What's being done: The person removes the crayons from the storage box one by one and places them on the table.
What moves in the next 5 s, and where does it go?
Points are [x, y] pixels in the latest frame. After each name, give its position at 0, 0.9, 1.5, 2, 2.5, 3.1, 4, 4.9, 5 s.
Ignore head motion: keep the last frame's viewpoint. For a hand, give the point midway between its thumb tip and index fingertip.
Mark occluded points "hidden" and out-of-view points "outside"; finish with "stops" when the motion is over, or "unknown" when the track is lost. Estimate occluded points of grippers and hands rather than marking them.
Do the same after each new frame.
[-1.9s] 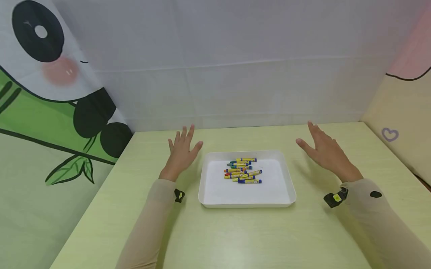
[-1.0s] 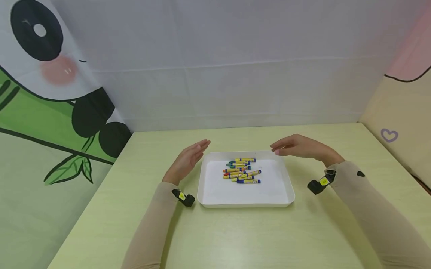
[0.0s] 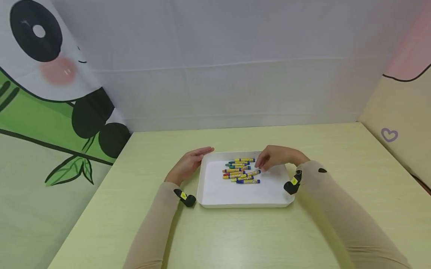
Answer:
yellow crayon: [250, 173] [249, 174] [250, 174] [256, 166] [265, 155] [284, 149] [297, 156] stops
right hand: [253, 169] [252, 173] [252, 172] [258, 165] [268, 158] [285, 153] [297, 160] stops

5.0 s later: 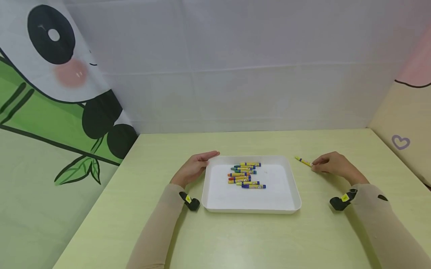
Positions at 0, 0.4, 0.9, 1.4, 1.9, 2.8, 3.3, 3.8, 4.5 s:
right hand: [304, 166] [302, 160] [292, 157] [279, 155] [265, 161] [256, 180] [258, 185] stops

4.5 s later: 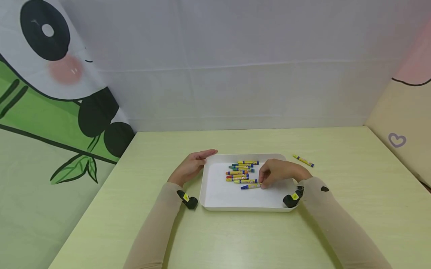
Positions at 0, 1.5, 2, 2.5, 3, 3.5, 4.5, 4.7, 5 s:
blue crayon: [253, 187] [254, 178] [260, 166] [273, 156] [289, 154] [302, 154] [308, 161] stops
right hand: [256, 185] [258, 176] [264, 167] [277, 159] [291, 157] [302, 158] [309, 164] stops

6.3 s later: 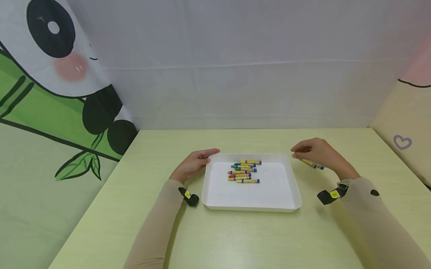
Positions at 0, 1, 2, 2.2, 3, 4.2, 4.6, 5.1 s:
pale yellow-green crayon: [248, 181] [248, 181] [248, 182] [248, 182] [266, 170] [306, 159] [306, 163] [305, 166]
right hand: [285, 154] [253, 175] [250, 181] [250, 181] [268, 169] [307, 163] [307, 167] [307, 170]

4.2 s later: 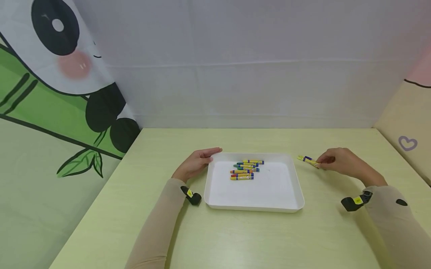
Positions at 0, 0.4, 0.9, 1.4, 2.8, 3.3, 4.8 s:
pale yellow-green crayon: [309, 161] [310, 165] [308, 168] stops
right hand: [310, 165] [311, 169] [311, 172] [310, 174] [277, 159] [260, 164] [251, 171]

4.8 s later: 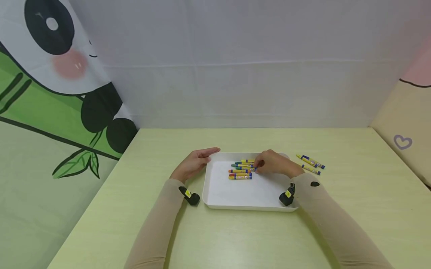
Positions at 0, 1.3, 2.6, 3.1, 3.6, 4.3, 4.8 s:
teal green crayon: [246, 169] [254, 164] [284, 156] [297, 157] [308, 157] [318, 159] [319, 162]
right hand: [249, 171] [258, 165] [288, 159] [300, 161] [310, 162] [320, 165] [322, 166]

